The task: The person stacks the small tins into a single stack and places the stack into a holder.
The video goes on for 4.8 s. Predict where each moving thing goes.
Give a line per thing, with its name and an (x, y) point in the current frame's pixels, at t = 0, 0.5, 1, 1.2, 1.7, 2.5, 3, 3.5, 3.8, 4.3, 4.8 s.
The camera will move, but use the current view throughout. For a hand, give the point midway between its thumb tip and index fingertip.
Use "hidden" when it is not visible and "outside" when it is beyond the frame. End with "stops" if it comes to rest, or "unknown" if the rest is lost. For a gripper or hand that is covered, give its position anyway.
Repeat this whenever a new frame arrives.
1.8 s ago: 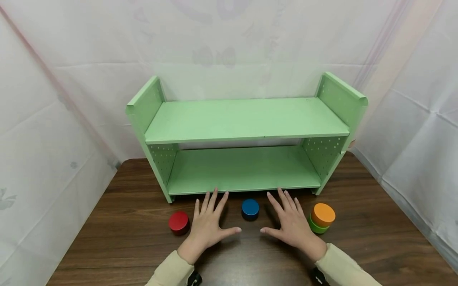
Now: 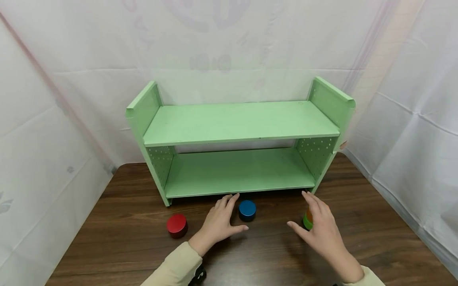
blue round tin: (247, 211) (247, 211) (247, 211) (247, 211) (247, 211) (247, 209) (247, 210) (248, 210) (248, 209) (252, 205) (258, 206)
orange round tin: (309, 214) (309, 214) (309, 214) (309, 214) (309, 214) (318, 213) (315, 213) (313, 216) (310, 217) (305, 217) (301, 220)
green round tin: (307, 223) (307, 223) (307, 223) (307, 223) (307, 223) (310, 223) (308, 223) (306, 226) (303, 227) (298, 228) (295, 231)
left hand: (238, 210) (240, 209) (240, 209) (241, 209) (242, 209) (243, 210) (243, 211) (243, 211) (244, 210) (247, 205) (254, 206)
right hand: (291, 209) (304, 210) (313, 211) (316, 213) (316, 218) (310, 221) (307, 222) (304, 224) (301, 224) (297, 226) (292, 228)

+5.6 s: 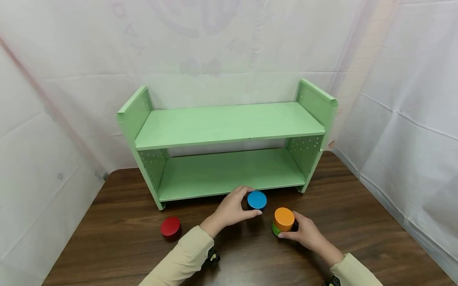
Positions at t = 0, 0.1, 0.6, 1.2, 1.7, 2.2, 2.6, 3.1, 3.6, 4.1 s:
blue round tin: (257, 202) (257, 202) (262, 201) (268, 202) (269, 205) (269, 209) stops
orange round tin: (283, 218) (283, 219) (279, 220) (274, 221) (272, 223) stops
green round tin: (278, 230) (276, 229) (274, 231) (267, 231) stops
left hand: (253, 203) (253, 202) (258, 203) (264, 203) (266, 206) (265, 210) (266, 210) (266, 209) (260, 209) (251, 210)
right hand: (275, 227) (274, 227) (271, 226) (264, 226) (261, 225) stops

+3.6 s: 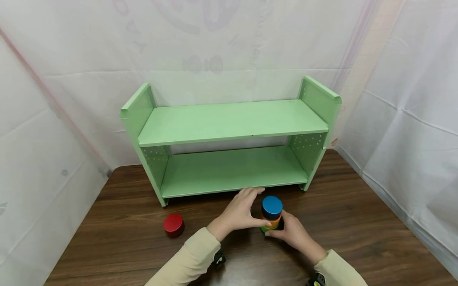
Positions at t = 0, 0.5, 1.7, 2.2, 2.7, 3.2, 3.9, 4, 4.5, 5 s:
left hand: (262, 206) (253, 208) (221, 209) (200, 205) (187, 206) (177, 209) (170, 215) (169, 216) (171, 220) (171, 221)

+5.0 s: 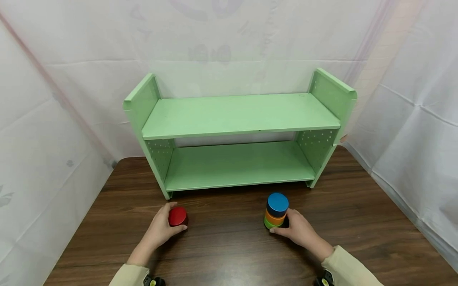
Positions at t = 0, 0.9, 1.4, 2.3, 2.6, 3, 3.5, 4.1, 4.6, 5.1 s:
red round tin: (178, 217) (181, 217) (185, 216) (193, 215) (194, 214) (196, 214) (199, 213) (206, 212) (212, 211) (218, 210)
left hand: (174, 215) (177, 217) (181, 218) (190, 216) (190, 215) (192, 214) (196, 212) (203, 211) (208, 209) (214, 209)

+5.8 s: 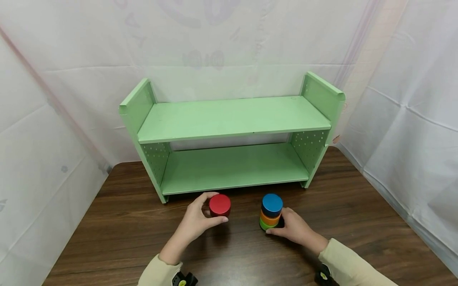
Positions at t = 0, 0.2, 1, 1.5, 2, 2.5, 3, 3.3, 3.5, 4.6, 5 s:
red round tin: (220, 207) (223, 205) (239, 198) (249, 195) (257, 198) (263, 198) (265, 201) stops
blue round tin: (272, 206) (272, 206) (272, 206) (268, 209) (268, 212) (267, 216) stops
green round tin: (268, 226) (268, 226) (268, 226) (263, 229) (259, 231) stops
left hand: (218, 208) (221, 205) (237, 199) (246, 197) (255, 198) (261, 200) (263, 202) (263, 202) (262, 203) (249, 219) (251, 224)

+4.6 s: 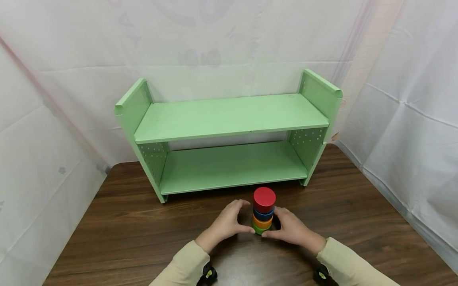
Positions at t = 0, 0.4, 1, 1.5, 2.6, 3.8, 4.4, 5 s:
red round tin: (264, 199) (264, 199) (264, 199) (265, 200) (265, 201) (261, 205) (259, 207) (257, 208)
blue round tin: (263, 214) (263, 214) (263, 215) (263, 215) (263, 214) (259, 220) (257, 222) (255, 225)
orange round tin: (262, 223) (262, 223) (262, 223) (262, 224) (262, 224) (260, 229) (257, 231) (255, 233)
green round tin: (259, 230) (259, 230) (260, 230) (261, 230) (260, 230) (259, 236) (256, 238) (255, 240)
left hand: (247, 218) (249, 223) (253, 225) (253, 224) (253, 225) (252, 229) (249, 231) (248, 233)
right hand: (256, 224) (256, 225) (256, 225) (256, 226) (256, 226) (254, 231) (251, 233) (249, 236)

